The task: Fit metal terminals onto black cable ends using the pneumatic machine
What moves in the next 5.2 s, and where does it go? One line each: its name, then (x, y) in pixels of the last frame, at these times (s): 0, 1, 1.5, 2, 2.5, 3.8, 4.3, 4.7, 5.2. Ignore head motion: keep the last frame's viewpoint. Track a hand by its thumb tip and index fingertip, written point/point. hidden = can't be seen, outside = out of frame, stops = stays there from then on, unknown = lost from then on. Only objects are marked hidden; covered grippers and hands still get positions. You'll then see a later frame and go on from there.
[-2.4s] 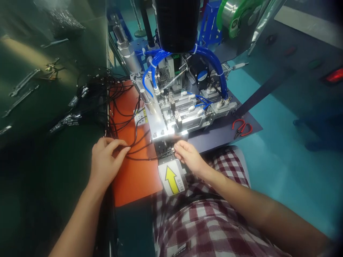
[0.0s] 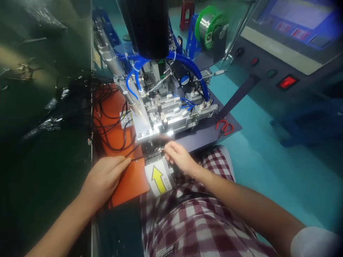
black cable with stripped wire ends: (139, 158) (138, 157) (135, 158) (132, 144) (133, 145) (119, 150) stops
black cable with stripped wire ends: hidden hidden hidden hidden (121, 206) (109, 199) (110, 193) (135, 173) (144, 168)
left hand: (119, 167)/(131, 162) (118, 167)/(131, 162) (119, 168)/(130, 163) (118, 149)/(126, 148) (128, 150)/(127, 146) (102, 187)/(104, 197) (93, 183)/(111, 181) (109, 175)/(124, 169) (122, 172)/(133, 167)
right hand: (165, 146)/(168, 154) (161, 145)/(168, 153) (189, 151)/(189, 160) (187, 159)/(188, 168) (164, 229)/(167, 229) (143, 231)/(144, 244) unknown

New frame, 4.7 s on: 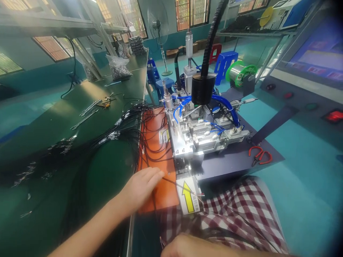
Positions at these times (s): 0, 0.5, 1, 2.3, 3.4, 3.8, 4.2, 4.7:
black cable with stripped wire ends: (170, 182) (179, 179) (192, 177) (188, 172) (186, 171) (188, 172) (194, 181) (188, 173)
left hand: (153, 179)/(163, 177) (163, 179)/(171, 176) (189, 180)/(193, 178) (191, 172)/(187, 173) (188, 168)/(184, 178) (191, 170)/(186, 176) (195, 180)/(188, 181) (189, 171)/(185, 180)

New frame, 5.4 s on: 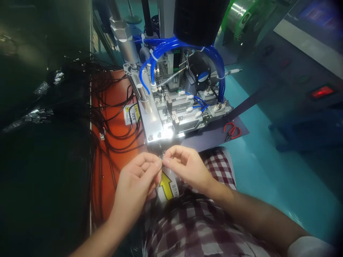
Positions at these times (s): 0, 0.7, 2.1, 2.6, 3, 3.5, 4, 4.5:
right hand: (159, 163)/(164, 162) (166, 163)/(169, 167) (162, 162)/(165, 165) (164, 166)/(165, 172) (166, 162)/(169, 165) (165, 161)/(167, 164) (166, 160)/(168, 166) (166, 160)/(173, 163)

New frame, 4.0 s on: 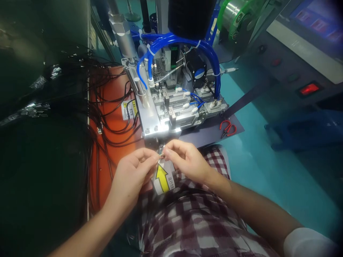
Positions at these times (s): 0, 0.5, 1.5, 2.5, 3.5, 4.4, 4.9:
black cable with stripped wire ends: (159, 157) (162, 154) (163, 148) stops
left hand: (160, 154)/(155, 166) (164, 155)/(161, 160) (154, 155)/(162, 149) (154, 155)/(161, 149) (149, 164)/(163, 148) (154, 156)/(162, 149) (154, 156)/(162, 149)
right hand: (162, 153)/(164, 159) (162, 152)/(168, 155) (166, 144)/(171, 149) (166, 145)/(169, 148) (165, 144)/(170, 149) (169, 150)/(170, 155) (170, 147)/(171, 151)

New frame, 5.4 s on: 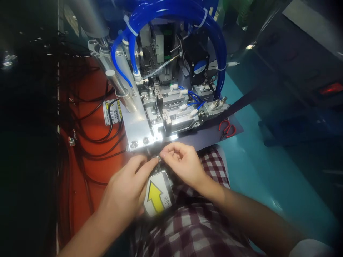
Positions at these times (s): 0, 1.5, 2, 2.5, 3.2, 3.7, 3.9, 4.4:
black cable with stripped wire ends: (156, 160) (154, 160) (154, 162) (142, 170) (132, 178) (124, 174) (120, 155) (119, 152)
left hand: (145, 171)/(155, 160) (135, 172)/(150, 163) (136, 172)/(151, 164) (126, 178)/(132, 169) (104, 193)/(118, 178) (97, 190)/(118, 175) (96, 170)/(114, 160) (116, 156)/(110, 146)
right hand: (161, 155)/(163, 158) (159, 151)/(165, 161) (158, 152)/(165, 161) (157, 154)/(164, 161) (160, 153)/(168, 163) (191, 168)/(194, 176) (189, 174)/(192, 181) (178, 241)/(184, 236)

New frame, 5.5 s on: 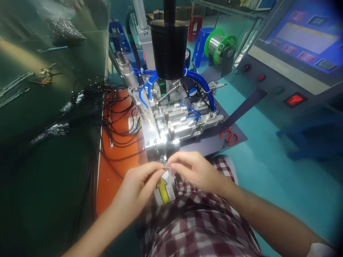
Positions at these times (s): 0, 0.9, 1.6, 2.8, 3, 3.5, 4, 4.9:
black cable with stripped wire ends: (165, 169) (166, 166) (162, 164) (159, 167) (158, 169) (162, 167) (164, 171) (162, 170)
left hand: (164, 172)/(167, 178) (166, 168)/(166, 171) (161, 167)/(162, 176) (161, 164)/(158, 177) (160, 164)/(152, 183) (163, 168)/(161, 177) (164, 169)/(161, 170) (162, 165)/(160, 170)
right hand: (172, 165)/(169, 170) (170, 163)/(171, 166) (170, 162)/(168, 159) (164, 161)/(157, 157) (167, 162)/(159, 160) (166, 167)/(167, 165) (163, 169)/(169, 174) (164, 169)/(166, 176)

